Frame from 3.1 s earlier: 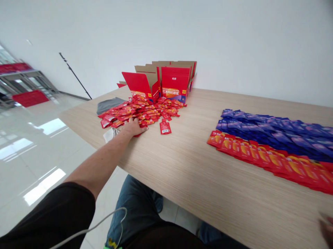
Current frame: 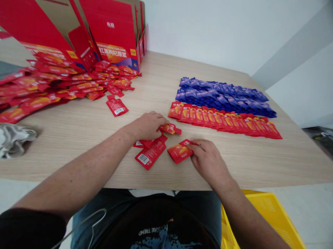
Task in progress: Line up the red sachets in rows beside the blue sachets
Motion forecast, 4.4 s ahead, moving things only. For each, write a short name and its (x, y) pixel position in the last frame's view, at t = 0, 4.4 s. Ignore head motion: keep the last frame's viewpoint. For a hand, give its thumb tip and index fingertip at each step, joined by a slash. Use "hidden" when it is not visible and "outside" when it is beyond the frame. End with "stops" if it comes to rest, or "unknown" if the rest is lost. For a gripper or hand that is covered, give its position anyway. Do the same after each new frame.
red sachet: (154, 142) (179, 157)
red sachet: (168, 129) (150, 134)
left hand: (158, 132)/(168, 125) (199, 166)/(190, 163)
right hand: (195, 152)/(187, 146) (184, 158)/(172, 160)

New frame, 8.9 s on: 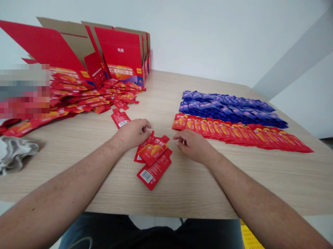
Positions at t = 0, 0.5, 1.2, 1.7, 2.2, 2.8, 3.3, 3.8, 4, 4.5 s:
red sachet: (154, 150) (159, 146) (164, 136) (165, 137) (182, 123) (191, 118) (188, 121) stops
left hand: (150, 132)/(149, 130) (158, 154)/(155, 138) (158, 136)/(160, 135) (159, 138)/(162, 137) (152, 131)/(155, 129) (153, 132)/(155, 128) (154, 132)/(156, 128) (153, 131)/(155, 128) (151, 132)/(154, 128) (152, 133)/(155, 128)
right hand: (177, 142)/(173, 140) (167, 157)/(163, 150) (172, 138)/(171, 137) (171, 140)/(173, 142) (186, 126)/(192, 130) (193, 116)/(198, 119) (193, 121)/(195, 123) (199, 119)/(202, 122) (192, 133)/(193, 134) (162, 182)/(158, 160)

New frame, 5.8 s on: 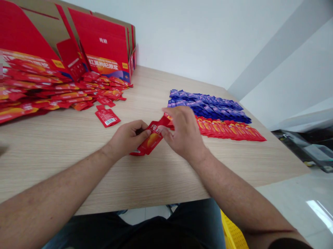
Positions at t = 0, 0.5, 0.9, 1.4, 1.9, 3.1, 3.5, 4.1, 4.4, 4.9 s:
red sachet: (152, 137) (152, 132) (176, 125) (190, 122) (187, 123) (184, 122) stops
red sachet: (137, 150) (137, 150) (137, 150) (137, 150) (137, 150) (139, 139) (143, 137) (187, 122) (200, 123) (195, 123)
left hand: (151, 131)/(148, 135) (148, 126)/(143, 131) (155, 132)/(151, 131) (151, 130)/(148, 129) (150, 129)/(148, 128) (149, 138)/(147, 133) unknown
right hand: (162, 125)/(161, 116) (155, 138)/(158, 141) (180, 124)/(182, 128) (193, 121)/(195, 123) (189, 123)/(191, 125) (147, 144)/(140, 136) (151, 144)/(150, 137) (190, 125)/(192, 128) (204, 122)/(206, 123) (198, 124)/(200, 126)

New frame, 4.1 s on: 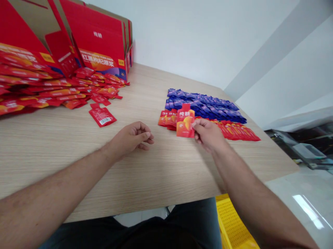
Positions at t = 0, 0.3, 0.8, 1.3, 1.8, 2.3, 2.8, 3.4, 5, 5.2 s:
red sachet: (185, 122) (198, 123) (192, 123) stops
red sachet: (102, 116) (102, 116) (102, 116) (102, 116) (102, 116) (102, 116) (102, 116) (108, 116) (106, 129) (103, 141)
small bunch of red sachets: hidden hidden hidden hidden hidden hidden hidden hidden (120, 101) (122, 108)
left hand: (154, 135)/(148, 133) (154, 136)/(147, 133) (153, 135)/(146, 133) (150, 135)/(147, 132) (162, 134)/(163, 119) (167, 139)/(165, 124) (158, 136)/(159, 122) (113, 117)/(115, 108) (127, 105)/(122, 96) (130, 114)/(125, 104)
right hand: (188, 125)/(190, 128) (201, 122)/(204, 123) (195, 124)/(198, 126) (196, 124)/(197, 127) (196, 124)/(197, 127) (196, 125)/(196, 128) (194, 123)/(193, 125) (162, 142)/(158, 139) (163, 148)/(158, 146) (163, 147)/(158, 145)

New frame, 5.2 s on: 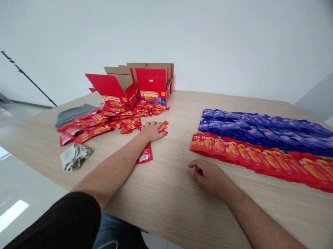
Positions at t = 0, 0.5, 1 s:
red sachet: (145, 154) (135, 183) (135, 183)
small bunch of red sachets: (161, 128) (166, 150) (164, 147)
left hand: (166, 133)/(163, 124) (169, 156)/(170, 142) (167, 147)/(165, 142)

